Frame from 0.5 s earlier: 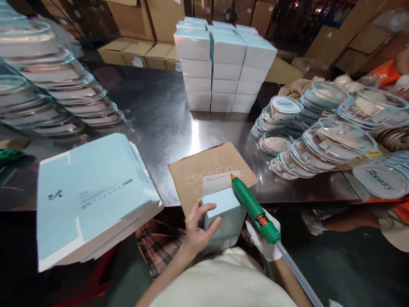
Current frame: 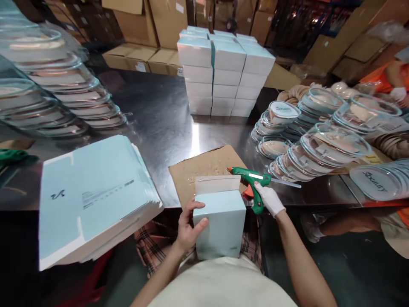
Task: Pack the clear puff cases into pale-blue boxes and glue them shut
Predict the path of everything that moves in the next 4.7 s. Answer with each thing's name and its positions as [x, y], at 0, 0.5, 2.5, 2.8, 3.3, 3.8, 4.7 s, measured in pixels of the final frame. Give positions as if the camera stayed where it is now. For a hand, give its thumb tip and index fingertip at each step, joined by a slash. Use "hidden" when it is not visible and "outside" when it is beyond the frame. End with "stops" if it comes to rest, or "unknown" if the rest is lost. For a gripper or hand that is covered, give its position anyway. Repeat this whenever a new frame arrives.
pale-blue cardboard box: [220, 222] [222, 223] [203, 195] [234, 198] [225, 206] [215, 194] [220, 214]
green hot glue gun: [253, 182] [259, 179] [259, 179] [259, 179] [259, 179] [259, 179] [268, 175]
clear oval puff case: [342, 142] [342, 142] [382, 141] [337, 161] [222, 211] hidden hidden
left hand: [204, 216]/[202, 207] [202, 215]/[191, 197] [199, 217]/[180, 171] [211, 228]/[215, 170] [206, 220]/[194, 185] [197, 209]/[194, 194] [208, 205]/[205, 197]
right hand: [252, 180]/[255, 193] [245, 210]/[230, 197] [359, 140]/[391, 121] unknown

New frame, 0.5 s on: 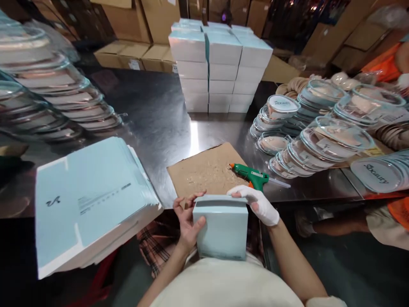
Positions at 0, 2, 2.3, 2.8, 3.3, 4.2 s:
pale-blue cardboard box: [221, 227] [202, 199] [232, 202] [224, 209] [213, 197] [219, 218]
green hot glue gun: [252, 176] [252, 176] [252, 176] [252, 176] [252, 176] [268, 175]
clear oval puff case: [345, 136] [381, 137] [336, 159] [220, 215] hidden hidden
left hand: [202, 218]/[190, 200] [199, 221]/[178, 174] [210, 233]/[214, 172] [206, 224]/[193, 188] [196, 212]/[194, 197] [207, 208]/[204, 200]
right hand: [245, 212]/[230, 198] [360, 136]/[393, 116] unknown

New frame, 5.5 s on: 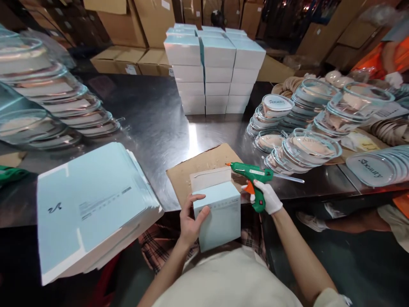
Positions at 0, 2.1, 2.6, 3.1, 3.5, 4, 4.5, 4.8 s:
pale-blue cardboard box: [217, 214] [236, 127] [232, 128] stops
pale-blue cardboard box: [89, 205] hidden hidden [95, 208] [209, 221] [211, 249] [240, 224] [235, 219]
right hand: [254, 181]/[246, 190] [243, 139]/[237, 134] [243, 189]/[240, 176] [237, 197]/[230, 187] [238, 196]/[236, 191] [247, 240]/[223, 251] unknown

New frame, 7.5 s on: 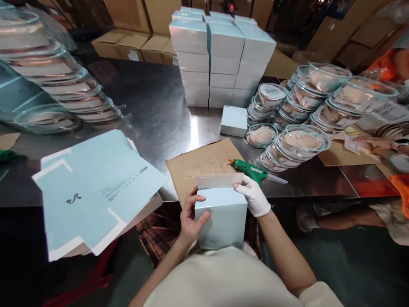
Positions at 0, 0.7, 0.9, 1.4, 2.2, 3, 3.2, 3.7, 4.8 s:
pale-blue cardboard box: [221, 216] [199, 197] [223, 190] [206, 188] [231, 196] [222, 194] [215, 193] [216, 188] [220, 207]
green hot glue gun: [251, 171] [251, 171] [251, 171] [251, 171] [251, 171] [251, 171] [251, 171] [253, 175] [250, 197]
clear oval puff case: [304, 140] [304, 140] [304, 140] [299, 142] [289, 157] [222, 198] hidden hidden hidden
left hand: [205, 210]/[197, 198] [169, 203]/[162, 197] [214, 207]/[192, 197] [200, 206]/[180, 185] [212, 231]/[214, 174] [203, 232]/[205, 196] [198, 207]/[192, 191] [208, 207]/[200, 195] [217, 200]/[212, 193]
right hand: [237, 186]/[229, 181] [252, 224]/[244, 209] [246, 210]/[243, 214] [319, 116]/[312, 128] [293, 167]/[276, 161] [266, 211]/[251, 181] [238, 184]/[238, 175] [253, 188]/[258, 189] [245, 208]/[249, 208]

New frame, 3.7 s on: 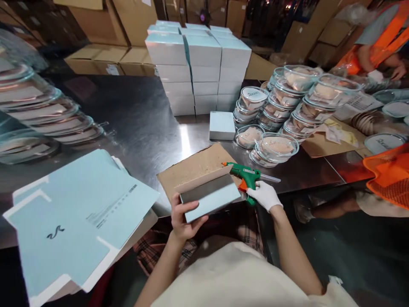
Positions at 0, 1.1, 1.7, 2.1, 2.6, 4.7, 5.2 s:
pale-blue cardboard box: [210, 196] [216, 215] [210, 216] [210, 218] [201, 203] [204, 129] [204, 129]
pale-blue cardboard box: [80, 222] [80, 222] [80, 222] [80, 222] [80, 222] hidden [207, 220]
green hot glue gun: [246, 177] [245, 200] [244, 174] stops
left hand: [205, 217]/[195, 205] [213, 208]/[207, 201] [201, 212]/[196, 204] [199, 208]/[181, 193] [179, 183]/[177, 182] unknown
right hand: [248, 189]/[253, 189] [241, 212]/[245, 210] [244, 174]/[248, 179] [239, 218]/[219, 194] [223, 227]/[220, 219] [221, 154]/[220, 139] [242, 197]/[238, 189]

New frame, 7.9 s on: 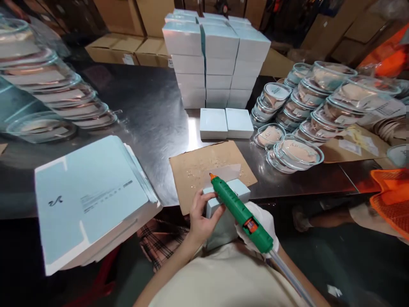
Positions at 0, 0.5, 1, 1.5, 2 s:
pale-blue cardboard box: [225, 211] [220, 212] [217, 214] [218, 220] [214, 218]
green hot glue gun: [240, 213] [254, 197] [255, 173] [252, 170] [252, 170]
left hand: [221, 205]/[217, 197] [215, 206]/[211, 198] [206, 209]/[202, 200] [203, 212]/[192, 194] [195, 207]/[199, 203]
right hand: [237, 218]/[239, 219] [247, 208]/[253, 209] [257, 172]/[257, 182] [247, 209]/[229, 195] [242, 215]/[233, 194]

